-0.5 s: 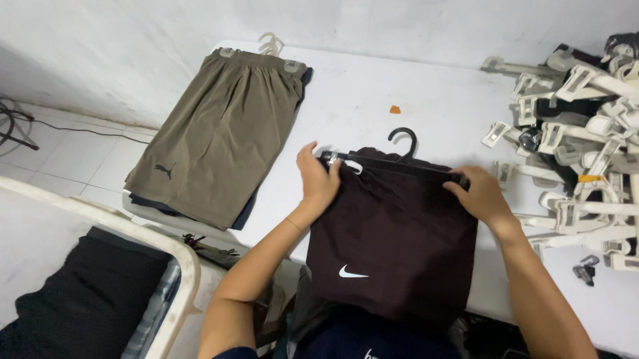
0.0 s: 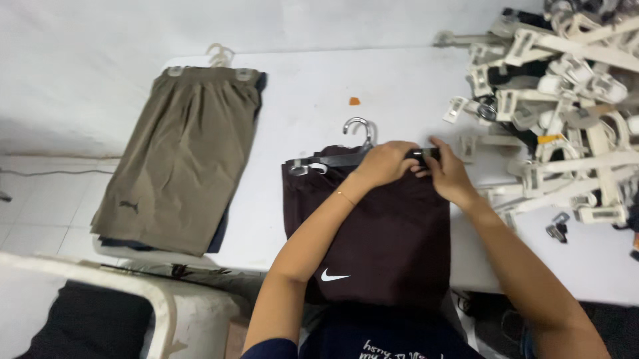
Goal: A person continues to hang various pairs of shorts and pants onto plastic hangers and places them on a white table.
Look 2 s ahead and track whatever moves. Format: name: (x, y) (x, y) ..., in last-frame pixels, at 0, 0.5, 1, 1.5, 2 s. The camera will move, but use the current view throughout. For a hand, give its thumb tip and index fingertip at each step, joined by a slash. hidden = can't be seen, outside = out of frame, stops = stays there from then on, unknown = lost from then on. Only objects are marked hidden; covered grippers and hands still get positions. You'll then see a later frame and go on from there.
left hand: (414, 162)/(415, 146) (422, 177)/(418, 154) (422, 147)/(416, 140) (425, 166)/(423, 143) (412, 155)/(419, 145)
right hand: (423, 160)/(425, 139) (430, 143)/(429, 150) (420, 211)/(421, 196) (441, 148)/(443, 148) (438, 151)/(442, 144)

